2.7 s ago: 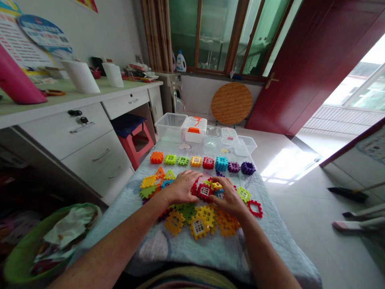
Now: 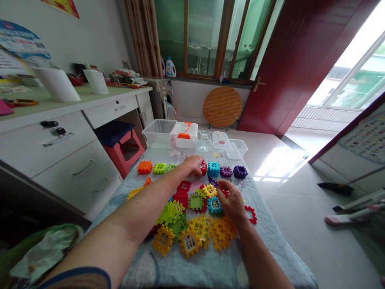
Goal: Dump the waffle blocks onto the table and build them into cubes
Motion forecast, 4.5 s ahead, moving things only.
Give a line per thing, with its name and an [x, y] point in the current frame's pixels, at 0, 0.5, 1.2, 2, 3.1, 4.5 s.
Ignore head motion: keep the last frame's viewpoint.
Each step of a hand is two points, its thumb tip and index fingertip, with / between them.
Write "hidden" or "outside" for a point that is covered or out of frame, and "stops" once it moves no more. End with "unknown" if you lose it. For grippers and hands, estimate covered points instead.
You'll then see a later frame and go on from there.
lime waffle block with white window: [176, 210] [176, 210] [176, 210] [177, 207] [183, 202] [184, 199]
solid green waffle block: [197, 202] [197, 202] [195, 201] [204, 197] stops
left hand: [201, 176]/[203, 165] [190, 180]/[193, 169] [164, 225]/[169, 203] [170, 216]/[176, 202] [180, 210]/[185, 193] [161, 231]/[177, 209]
right hand: [219, 190]/[217, 184] [215, 192]/[212, 189] [202, 207]/[198, 203] [214, 194]/[211, 195] stops

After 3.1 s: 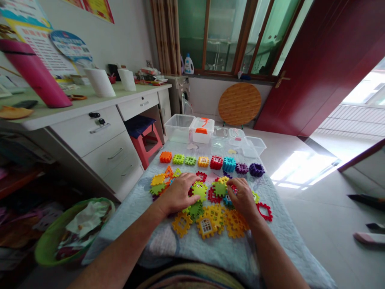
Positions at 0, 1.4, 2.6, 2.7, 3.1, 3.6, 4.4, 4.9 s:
solid lime waffle block: hidden [185, 203] [178, 159] [179, 154] stops
left hand: [198, 196]/[202, 182] [182, 212]/[195, 195] [177, 167]/[182, 155] [178, 161]/[181, 150] [177, 162]/[183, 153] [176, 164]/[184, 154] [192, 186]/[201, 181] unknown

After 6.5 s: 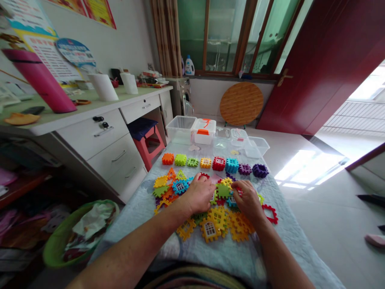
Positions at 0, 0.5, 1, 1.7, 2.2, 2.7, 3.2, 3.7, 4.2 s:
lime waffle block with white window: [214, 195] [180, 155] stops
solid yellow waffle block: [160, 182] [160, 182] [160, 182] [160, 182] [162, 179] [178, 177] [187, 185] stops
yellow open-frame waffle block: [162, 208] [162, 208] [162, 208] [162, 208] [162, 208] [162, 208] [162, 208] [158, 215] [171, 186]
left hand: [211, 203]/[214, 193] [179, 162]/[183, 153] [176, 161]/[183, 154] [166, 169]/[172, 163] [158, 186]/[167, 176] [179, 169]/[176, 176] [176, 181]/[178, 178] [156, 223]/[163, 210] [167, 188]/[167, 188]

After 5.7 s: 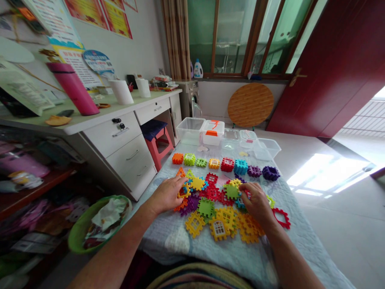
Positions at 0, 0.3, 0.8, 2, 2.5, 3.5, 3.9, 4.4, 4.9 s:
solid yellow waffle block: [197, 184] [197, 184] [201, 184] [203, 185] [204, 181] [216, 161] stops
left hand: [180, 197]/[189, 182] [184, 193]/[196, 179] [194, 187]/[208, 179] [197, 186]/[205, 184] [199, 186]/[204, 179] [212, 168]/[217, 159] [213, 169]/[217, 161] [204, 173]/[209, 159] [203, 220]/[208, 203]
right hand: [242, 192]/[239, 192] [242, 192]/[239, 192] [243, 191]/[240, 192] [243, 191]/[240, 192] [243, 191]/[240, 192] [244, 191]/[242, 192] [245, 190]/[242, 192] [243, 191]/[240, 192] [236, 197]/[234, 183]

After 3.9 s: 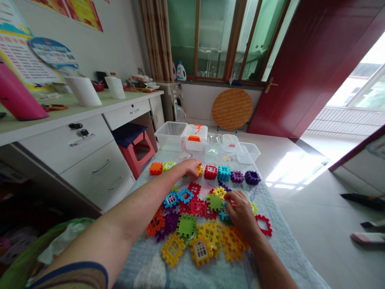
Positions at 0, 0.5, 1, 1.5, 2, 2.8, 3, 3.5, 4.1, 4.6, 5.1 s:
solid green waffle block: [187, 225] [187, 225] [187, 227] [189, 224] [190, 210] [196, 209] [196, 211] [198, 211] [196, 211] [198, 211] [188, 194]
solid green waffle block: [215, 202] [215, 202] [215, 202] [215, 202] [215, 201] [206, 204] [199, 209] [199, 210] [198, 210] [199, 211] [189, 194]
left hand: [196, 177]/[200, 168] [185, 185]/[190, 168] [183, 244]/[189, 220] [188, 236]/[192, 224] [192, 206]/[193, 210] [199, 224]/[201, 197] [201, 226]/[201, 195] [199, 220]/[203, 197] [196, 221]/[202, 200] [196, 220]/[204, 201] [187, 203]/[193, 184]
right hand: [228, 200]/[225, 203] [226, 201]/[223, 203] [219, 209]/[217, 193] [218, 210]/[216, 196] [217, 208]/[217, 196] [210, 212]/[209, 196] [204, 216]/[203, 196] [215, 212]/[207, 208] [214, 214]/[205, 210] [214, 214]/[205, 212] [218, 210]/[212, 206]

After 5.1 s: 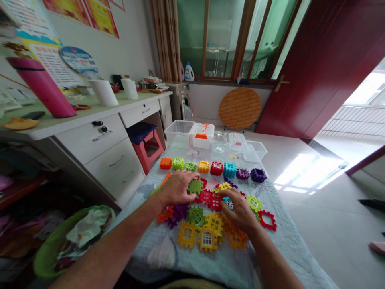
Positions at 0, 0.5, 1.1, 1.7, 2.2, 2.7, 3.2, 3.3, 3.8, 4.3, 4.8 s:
solid green waffle block: [195, 187] [192, 162] [192, 166] [193, 166] hidden hidden hidden hidden hidden hidden hidden
solid green waffle block: [196, 185] [193, 161] [193, 164] stops
left hand: [194, 194]/[199, 177] [190, 167]/[194, 158] [187, 172]/[195, 162] [188, 171]/[194, 164] [188, 173]/[196, 160] [178, 178]/[181, 176] [168, 181]/[170, 182] [168, 181]/[170, 183] [165, 181]/[166, 182] [194, 196]/[196, 188] [193, 180]/[195, 180]
right hand: [223, 202]/[218, 198] [225, 201]/[220, 197] [226, 201]/[221, 197] [226, 200]/[221, 198] [228, 198]/[224, 195] [239, 190]/[236, 187] [240, 188]/[237, 186] [240, 188]/[238, 186] [234, 192]/[230, 190] stops

